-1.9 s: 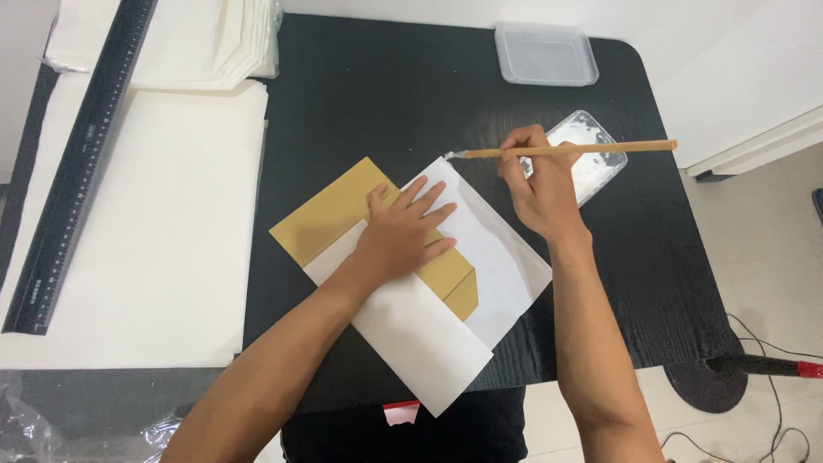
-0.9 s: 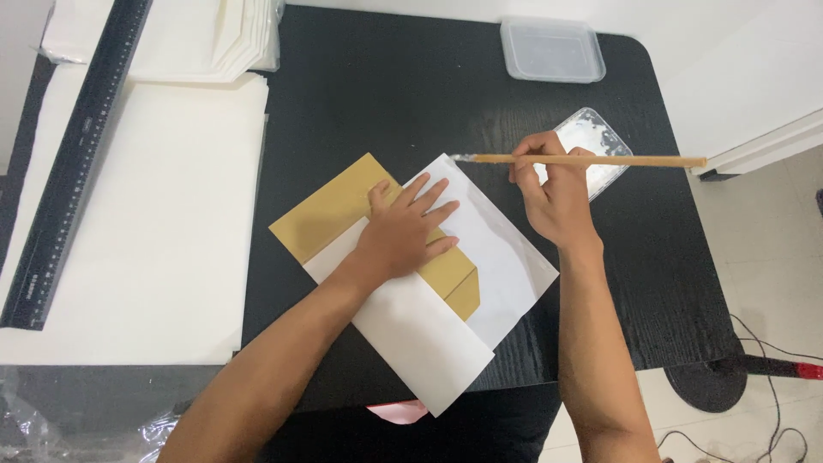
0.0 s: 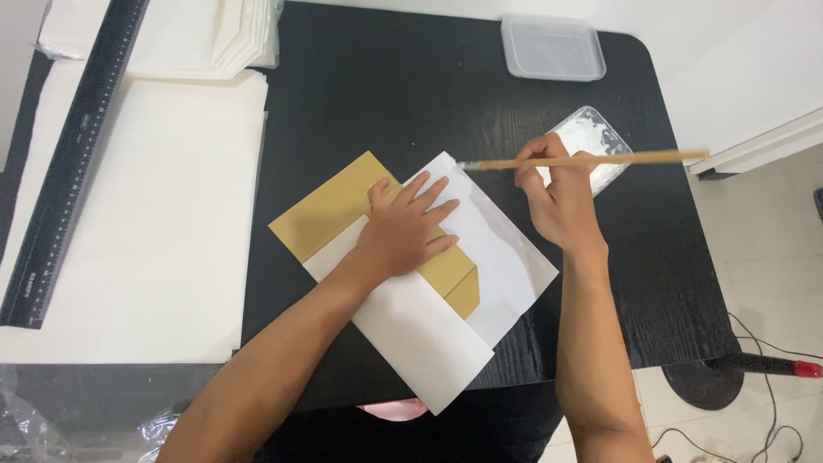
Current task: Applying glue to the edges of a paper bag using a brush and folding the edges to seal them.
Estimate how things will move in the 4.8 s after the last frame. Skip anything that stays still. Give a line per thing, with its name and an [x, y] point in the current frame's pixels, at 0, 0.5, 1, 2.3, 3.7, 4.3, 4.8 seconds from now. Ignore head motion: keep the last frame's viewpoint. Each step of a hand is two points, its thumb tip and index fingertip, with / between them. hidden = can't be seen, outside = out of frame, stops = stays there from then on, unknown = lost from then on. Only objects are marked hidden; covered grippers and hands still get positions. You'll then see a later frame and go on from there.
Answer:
long wooden-handled glue brush: [583, 161] [577, 165] [570, 167] [559, 166] [580, 153] [520, 114] [567, 168]
right hand: [523, 164]/[518, 162] [520, 161]/[512, 159] [515, 163]/[507, 160] [504, 167]/[499, 166] [523, 162]/[517, 162] [475, 144]/[470, 144] [517, 162]/[509, 162]

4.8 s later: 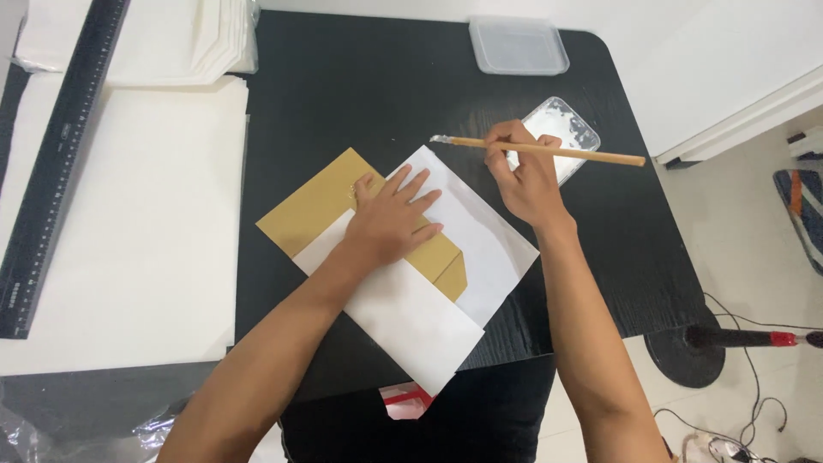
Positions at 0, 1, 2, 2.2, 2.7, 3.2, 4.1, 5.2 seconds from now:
long wooden-handled glue brush: [538, 149] [560, 177] [550, 221] [555, 228] [592, 223] [537, 184] [575, 216] [668, 157]
right hand: [492, 146]/[484, 147] [511, 181]/[507, 180] [515, 208]/[503, 200] [522, 214]/[509, 206] [546, 202]/[533, 200] [493, 176]/[490, 170] [528, 207]/[522, 205] [616, 146]/[615, 148]

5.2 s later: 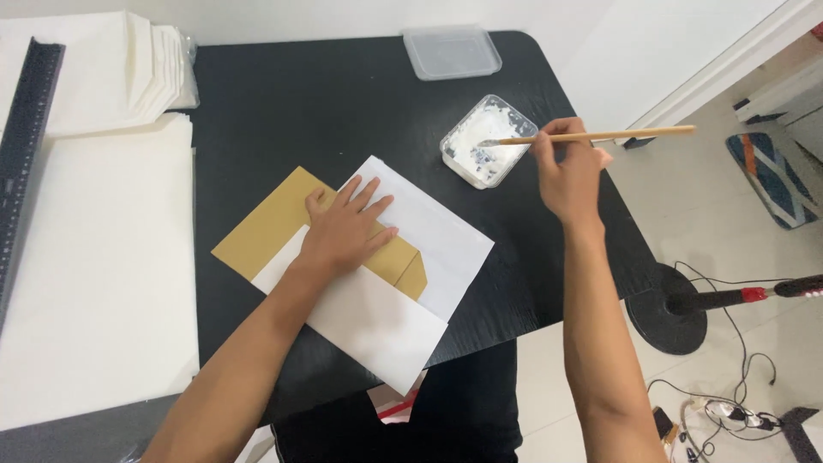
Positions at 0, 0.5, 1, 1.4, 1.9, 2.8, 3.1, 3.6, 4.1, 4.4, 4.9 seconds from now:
long wooden-handled glue brush: [586, 136] [536, 109] [544, 97] [558, 104] [554, 105] [564, 108] [555, 108] [564, 109] [555, 112] [545, 130] [581, 156]
right hand: [540, 132]/[540, 134] [500, 117]/[500, 117] [503, 115]/[501, 121] [514, 114]/[512, 117] [512, 115]/[509, 123] [520, 114]/[517, 121] [515, 119]/[511, 126] [521, 118]/[516, 124] [510, 126]/[508, 134] [504, 141]/[502, 141] [547, 152]/[539, 156]

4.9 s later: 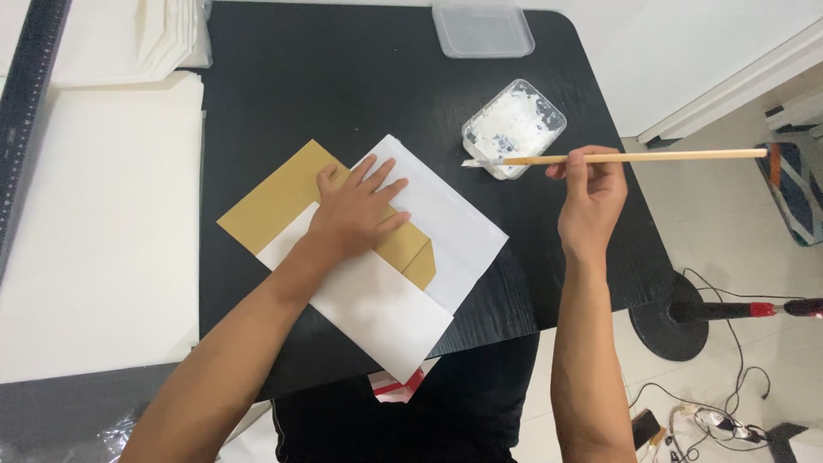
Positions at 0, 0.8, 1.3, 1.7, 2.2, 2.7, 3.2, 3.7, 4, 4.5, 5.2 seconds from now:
long wooden-handled glue brush: [615, 158] [546, 199] [547, 206] [557, 219] [525, 173] [556, 196] [534, 189] [544, 183] [528, 193] [556, 214] [538, 205]
right hand: [579, 150]/[569, 154] [504, 191]/[504, 184] [504, 197]/[501, 192] [515, 207]/[512, 203] [481, 168]/[477, 165] [508, 192]/[503, 192] [485, 185]/[482, 183] [493, 176]/[494, 175] [485, 175]/[484, 179] [507, 199]/[507, 204] [493, 194]/[495, 194]

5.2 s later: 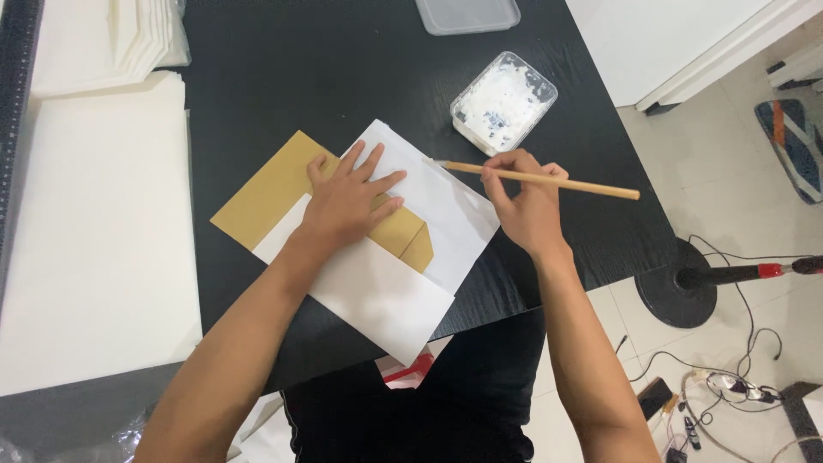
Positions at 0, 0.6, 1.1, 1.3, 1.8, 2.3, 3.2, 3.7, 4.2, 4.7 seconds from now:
long wooden-handled glue brush: [531, 177] [612, 195] [604, 97] [594, 85] [586, 83] [591, 85] [611, 149] [587, 194] [589, 219] [589, 234]
right hand: [484, 171]/[487, 170] [552, 177]/[549, 181] [550, 99]/[552, 99] [542, 89]/[545, 90] [536, 89]/[536, 87] [541, 90]/[541, 86] [566, 145]/[563, 145] [543, 192]/[545, 186] [543, 210]/[543, 204] [551, 218]/[545, 214]

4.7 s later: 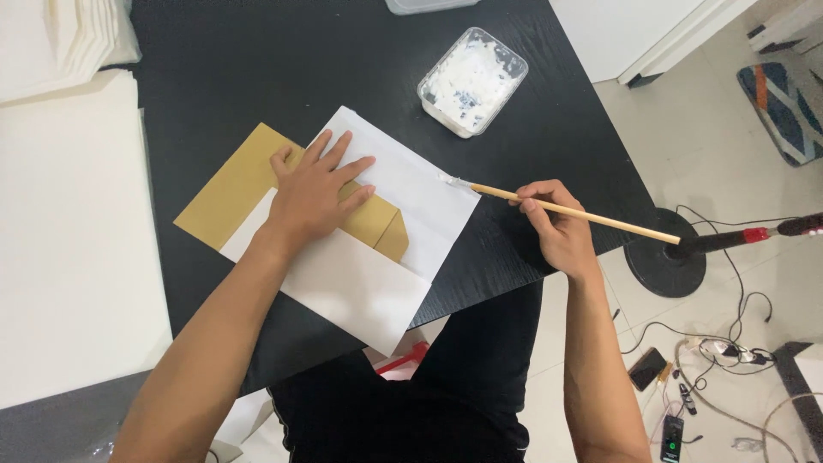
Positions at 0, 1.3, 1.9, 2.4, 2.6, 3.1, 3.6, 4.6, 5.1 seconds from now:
long wooden-handled glue brush: [562, 210] [586, 244] [623, 227] [531, 142] [489, 117] [443, 107] [488, 138] [524, 150] [566, 148]
right hand: [523, 196]/[517, 193] [549, 231]/[540, 222] [572, 208]/[571, 196] [475, 139]/[480, 137] [434, 119]/[438, 116] [393, 113]/[396, 108] [435, 144]/[437, 141] [467, 154]/[467, 149] [500, 157]/[501, 154]

